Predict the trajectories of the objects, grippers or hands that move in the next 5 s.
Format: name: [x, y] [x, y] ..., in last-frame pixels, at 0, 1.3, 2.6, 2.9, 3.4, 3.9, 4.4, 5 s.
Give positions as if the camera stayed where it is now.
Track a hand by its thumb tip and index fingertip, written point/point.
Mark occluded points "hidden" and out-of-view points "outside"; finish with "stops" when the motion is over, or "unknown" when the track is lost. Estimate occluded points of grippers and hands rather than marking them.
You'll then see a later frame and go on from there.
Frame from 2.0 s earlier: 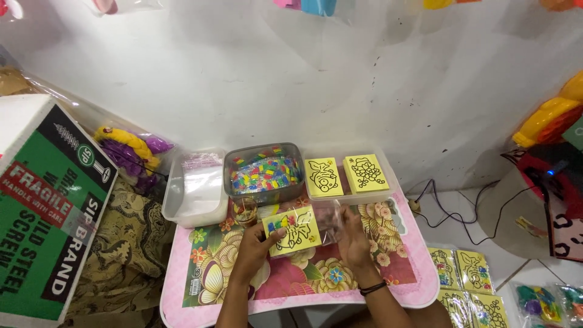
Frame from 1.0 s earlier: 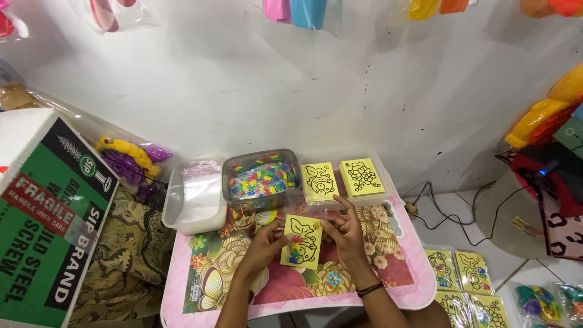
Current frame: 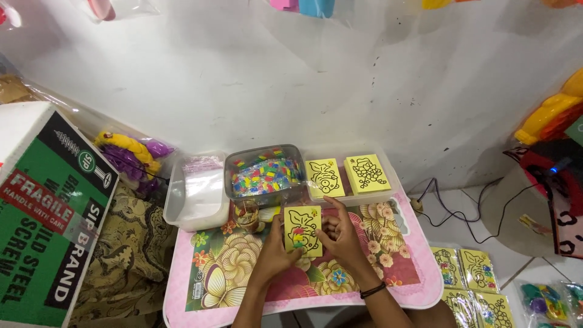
yellow fish card in clear bag: [303, 231] [306, 238] [308, 242] [308, 244] [310, 245] [311, 249] stops
left hand: [306, 246]/[291, 216] [287, 227]/[285, 222] [287, 228]/[280, 217] [287, 229]/[278, 221] [286, 227]/[288, 225] [288, 228]/[291, 229] [285, 228]/[290, 228] [290, 229]/[293, 234]
right hand: [315, 231]/[324, 198] [315, 233]/[323, 201] [319, 229]/[319, 203] [318, 232]/[311, 207] [317, 231]/[314, 217] [323, 222]/[322, 227] stops

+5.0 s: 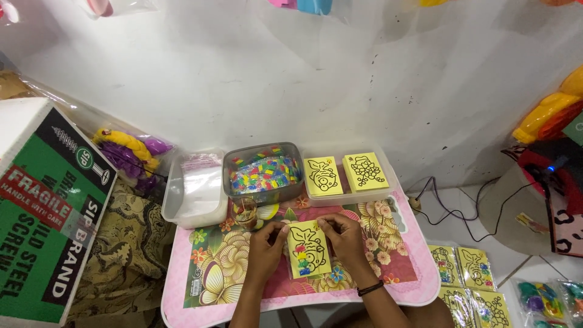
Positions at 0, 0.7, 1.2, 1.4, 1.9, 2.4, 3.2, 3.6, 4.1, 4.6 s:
yellow fish card in clear bag: [308, 249] [307, 247] [304, 244] [306, 243] [305, 243] [306, 243] [305, 238] stops
left hand: [288, 227]/[292, 231] [286, 226]/[289, 231] [282, 223]/[287, 230] [287, 227]/[289, 238] [292, 229]/[284, 244] [291, 230]/[286, 243] [290, 229]/[287, 239] [289, 234]/[294, 232] stops

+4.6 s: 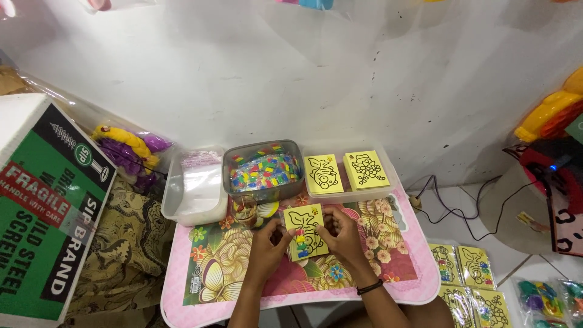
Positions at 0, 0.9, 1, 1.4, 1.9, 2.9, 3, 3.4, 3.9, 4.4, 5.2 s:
left hand: [294, 229]/[293, 230] [294, 228]/[292, 232] [293, 228]/[293, 228] [291, 228]/[291, 230] [282, 223]/[288, 230] stops
right hand: [315, 226]/[316, 218] [312, 226]/[315, 218] [312, 223]/[315, 218] [323, 218]/[321, 222] [323, 217]/[321, 222] [323, 217]/[321, 222] [323, 217]/[321, 221] [320, 220]/[319, 226] stops

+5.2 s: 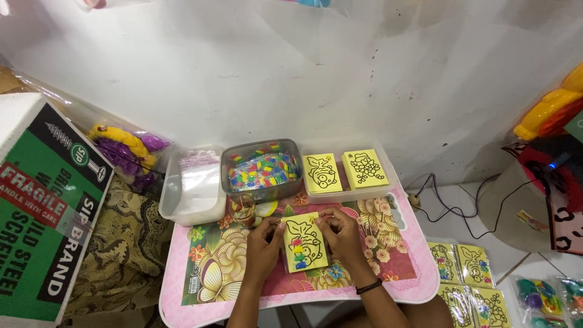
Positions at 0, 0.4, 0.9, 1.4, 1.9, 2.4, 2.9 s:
yellow fish card in clear bag: [303, 242] [305, 241] [306, 238] [307, 235] [307, 234] [318, 227] [407, 227]
right hand: [317, 220]/[317, 222] [317, 219]/[318, 221] [320, 216]/[321, 220] [320, 215]/[322, 219] [323, 213]/[323, 216] [334, 208]/[335, 212] [431, 213]/[431, 218]

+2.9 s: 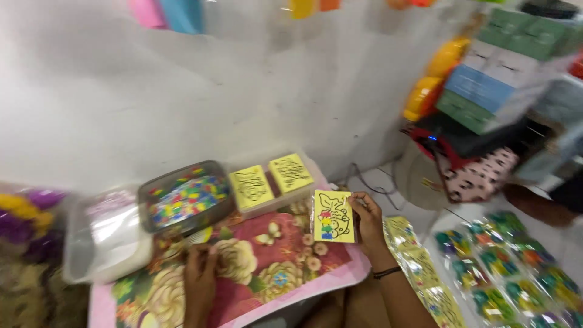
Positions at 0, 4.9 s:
yellow fish card in clear bag: [333, 217] [399, 223]
right hand: [349, 200]/[350, 204] [392, 232]/[394, 221]

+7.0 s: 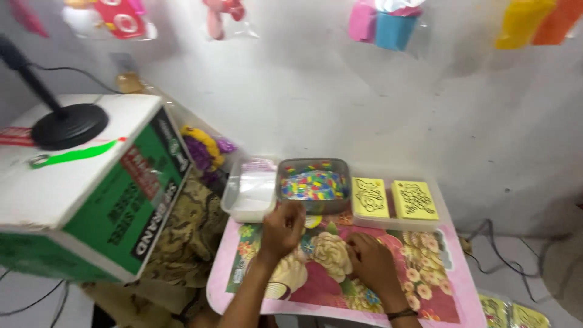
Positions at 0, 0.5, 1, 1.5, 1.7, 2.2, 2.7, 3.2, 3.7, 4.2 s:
empty clear plastic bag: hidden hidden [255, 190] [248, 192] [248, 192] [247, 189] [314, 200] [351, 257] [346, 254] [348, 250]
left hand: [305, 214]/[303, 210] [260, 196]/[262, 195] [261, 207]/[257, 212] [254, 209]/[248, 209] [254, 210]/[248, 208] [250, 197]/[247, 191] [308, 213]/[308, 213] [337, 265]/[335, 267] [325, 252]/[321, 233] [328, 248]/[331, 245]
right hand: [350, 248]/[346, 247] [354, 251]/[351, 250] [351, 249]/[351, 249] [346, 248]/[344, 247] [345, 248]/[344, 248] [345, 248]/[345, 248] [364, 246]/[357, 258] [359, 240]/[366, 260] [368, 248]/[365, 246] [374, 249]/[369, 236]

